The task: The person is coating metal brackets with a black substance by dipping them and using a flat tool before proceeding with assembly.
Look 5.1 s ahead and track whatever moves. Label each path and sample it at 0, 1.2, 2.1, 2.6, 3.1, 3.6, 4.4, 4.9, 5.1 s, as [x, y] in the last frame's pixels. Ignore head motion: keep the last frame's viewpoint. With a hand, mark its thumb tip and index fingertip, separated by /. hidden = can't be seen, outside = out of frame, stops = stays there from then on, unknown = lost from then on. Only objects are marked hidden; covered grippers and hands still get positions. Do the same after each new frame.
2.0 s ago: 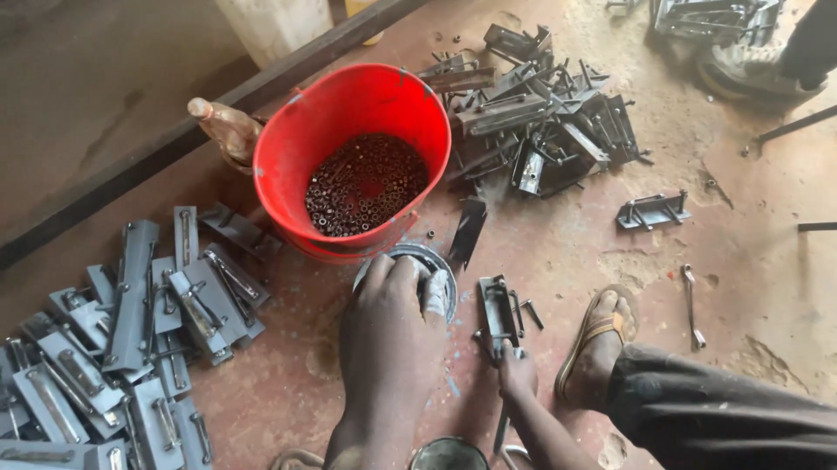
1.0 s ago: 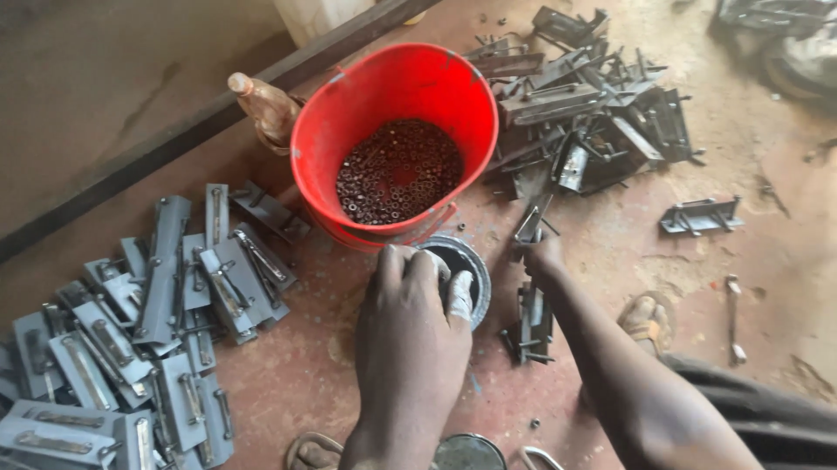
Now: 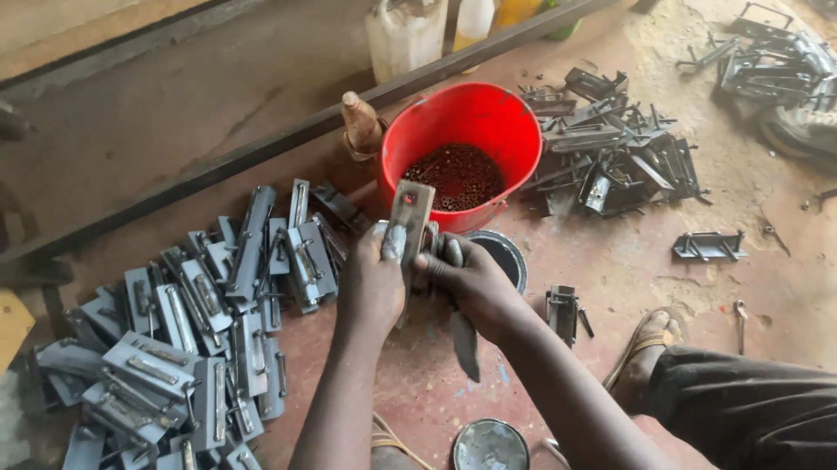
metal angle bracket with holes: [411, 228] [368, 280] [418, 204] [388, 204] [420, 192] [478, 230] [556, 196] [493, 179] [492, 179]
flat gray paintbrush: [462, 320] [461, 348] hidden hidden [492, 254] [555, 244] [563, 181] [570, 178] [595, 157]
square metal U-bolt: [430, 248] hidden [404, 352] stops
left hand: [395, 234]/[397, 230] [367, 214]/[383, 254] [372, 209]/[376, 202] [352, 219]/[351, 205] [382, 204]/[380, 193] [405, 244]/[401, 226] [467, 225]/[472, 214] [412, 217]/[413, 198] [411, 218]/[411, 200]
right hand: [411, 259]/[415, 259] [428, 287]/[433, 306] [497, 197]/[484, 227] [465, 270]/[466, 259] [498, 254]/[492, 244] [608, 197]/[581, 218] [590, 165]/[580, 175] [602, 154]/[599, 161] [618, 136]/[615, 142]

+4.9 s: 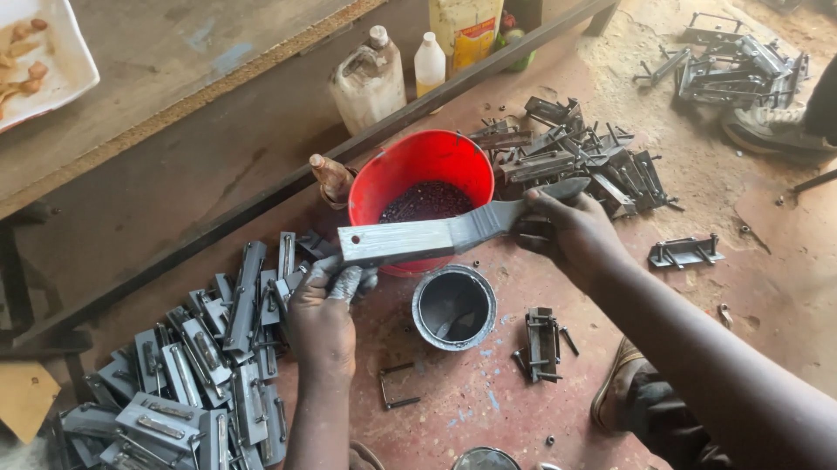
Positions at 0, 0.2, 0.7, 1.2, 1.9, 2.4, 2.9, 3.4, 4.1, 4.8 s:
metal angle bracket with holes: [398, 243] [396, 243] [405, 237] [395, 236] [426, 240] [421, 263] [410, 259] [418, 253] [386, 247] [379, 242]
flat gray paintbrush: [504, 215] [520, 195] [515, 207] [525, 194] [492, 206] [457, 217] [437, 227] [470, 206] [506, 197] [509, 195]
left hand: [358, 270]/[357, 253] [356, 271]/[355, 255] [370, 266]/[371, 249] [352, 265]/[351, 247] [386, 266]/[388, 252] [371, 272]/[372, 273] [363, 263]/[370, 263] [364, 268]/[368, 263] [326, 272]/[329, 271] [324, 264]/[326, 262]
right hand: [526, 192]/[529, 196] [535, 176]/[537, 180] [527, 186]/[529, 191] [539, 175]/[539, 183] [503, 186]/[508, 189] [474, 196]/[477, 201] [450, 204]/[455, 209] [472, 191]/[476, 190] [508, 177]/[516, 173] [501, 179]/[509, 176]

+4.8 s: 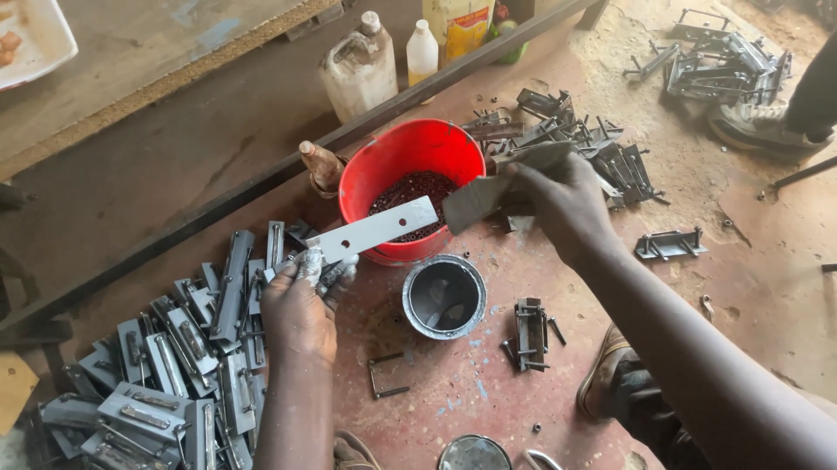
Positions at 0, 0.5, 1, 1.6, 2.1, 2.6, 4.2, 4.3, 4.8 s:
metal angle bracket with holes: [373, 231] [418, 240] [433, 249] [418, 244] [354, 305] [339, 276] [366, 279] [363, 279] [358, 283]
flat gray paintbrush: [504, 185] [454, 195] [505, 212] [534, 203] [525, 190] [515, 198] [519, 249] [517, 252] [529, 272]
left hand: [317, 252]/[318, 250] [368, 247]/[375, 239] [393, 269]/[399, 255] [367, 260]/[371, 246] [319, 315]/[329, 279] [308, 302]/[317, 287] [354, 281]/[357, 289] [349, 286]/[354, 285] [371, 283]/[374, 292]
right hand: [497, 169]/[504, 167] [470, 175]/[472, 175] [503, 192]/[500, 193] [535, 184]/[536, 186] [525, 172]/[529, 188] [516, 178]/[513, 187] [523, 247]/[528, 247] [519, 245]/[523, 246] [491, 262]/[501, 266]

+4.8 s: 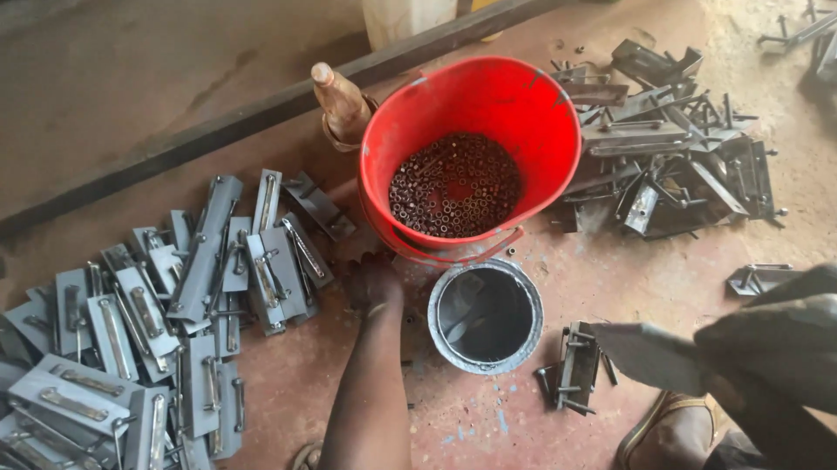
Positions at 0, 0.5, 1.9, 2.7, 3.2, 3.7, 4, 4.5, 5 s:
metal angle bracket with holes: [366, 263] [360, 271] [466, 395] [489, 378] [389, 331] [383, 283] [437, 306] [441, 272] [465, 293]
flat gray paintbrush: [693, 359] [638, 342] [571, 371] [587, 346] [574, 300] [614, 361] [629, 333] [593, 351] [636, 337]
left hand: [380, 260]/[381, 270] [341, 270]/[344, 262] [461, 397]/[477, 376] [467, 359]/[477, 353] [322, 326]/[333, 315] [271, 348]/[275, 301] [335, 296]/[348, 276] [346, 285]/[358, 264] [402, 303]/[405, 290]
right hand: [614, 319]/[629, 328] [607, 351]/[629, 367] [515, 390]/[508, 380] [525, 348]/[524, 332] [548, 295]/[543, 290] [543, 285]/[506, 275] [556, 254]/[544, 245] [526, 302]/[520, 306] [564, 277]/[551, 285]

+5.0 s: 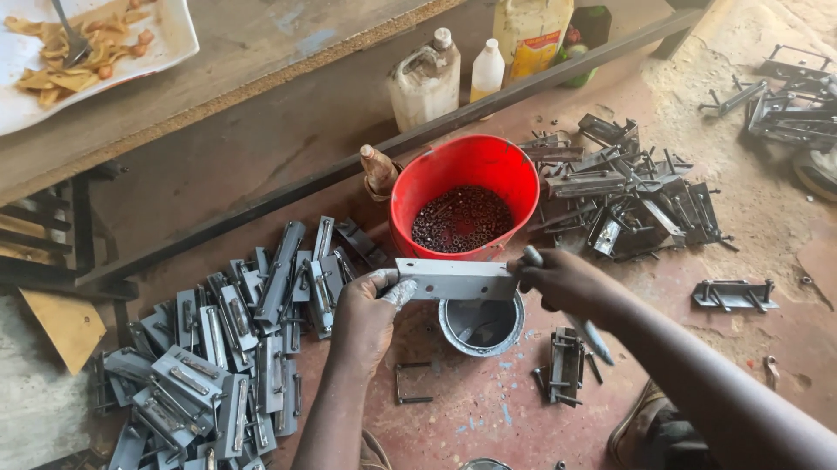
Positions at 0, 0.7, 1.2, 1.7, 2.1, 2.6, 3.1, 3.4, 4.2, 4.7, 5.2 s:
metal angle bracket with holes: [455, 279] [483, 312] [430, 264] [424, 265] [418, 261] [486, 296] [428, 265] [410, 288] [406, 274] [391, 255] [399, 281]
flat gray paintbrush: [569, 307] [502, 255] [545, 227] [504, 237] [490, 239] [491, 249] [561, 235] [534, 241] [575, 261] [533, 279] [535, 274]
left hand: [415, 283]/[417, 277] [449, 311]/[465, 304] [383, 285]/[393, 264] [378, 280]/[377, 267] [377, 276]/[374, 265] [445, 287]/[454, 285] [380, 271]/[386, 259] [370, 282]/[373, 272] [367, 273]/[367, 263] [342, 262]/[346, 248] [355, 269]/[363, 261]
right hand: [518, 268]/[515, 278] [498, 229]/[511, 257] [552, 201]/[544, 219] [506, 220]/[509, 251] [504, 219]/[501, 239] [496, 207]/[497, 228] [554, 209]/[558, 233] [528, 208]/[524, 234] [532, 246]/[535, 257] [518, 290]/[532, 293] [519, 285]/[533, 285]

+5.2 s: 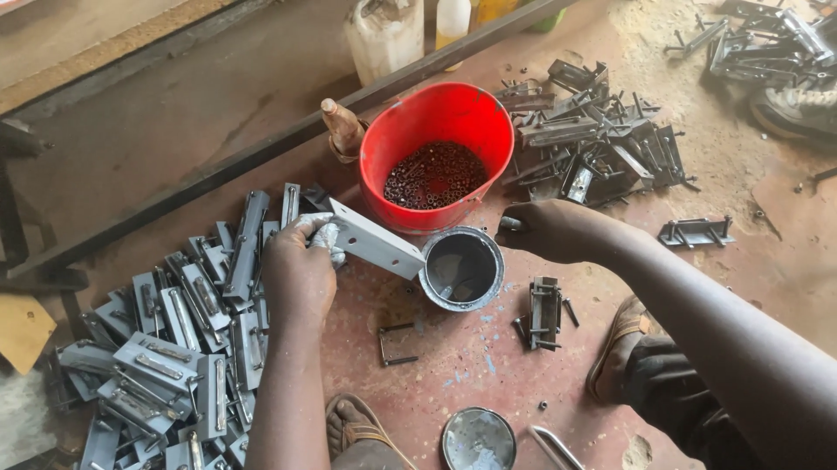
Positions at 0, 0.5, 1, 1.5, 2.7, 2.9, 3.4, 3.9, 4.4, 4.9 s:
metal angle bracket with holes: [374, 242] [367, 246] [423, 264] [428, 247] [432, 230] [427, 233] [416, 216] [412, 220] [407, 225] [450, 237]
flat gray paintbrush: [513, 225] [509, 217] [474, 234] [517, 221] [468, 181] [455, 200] [524, 156] [500, 170] [521, 159] [476, 197]
left hand: [325, 232]/[333, 224] [330, 241]/[337, 229] [403, 259]/[414, 258] [423, 253]/[427, 243] [383, 245]/[387, 242] [384, 245]/[390, 242] [368, 238]/[376, 232] [370, 244]/[371, 234] [359, 245]/[363, 241] [395, 243]/[405, 235]
right hand: [498, 237]/[511, 236] [494, 230]/[503, 230] [454, 241]/[441, 227] [460, 251]/[451, 251] [484, 163]/[477, 173] [467, 181]/[460, 186] [504, 167]/[501, 157] [504, 158]/[502, 172] [527, 134]/[528, 156] [477, 167]/[482, 190]

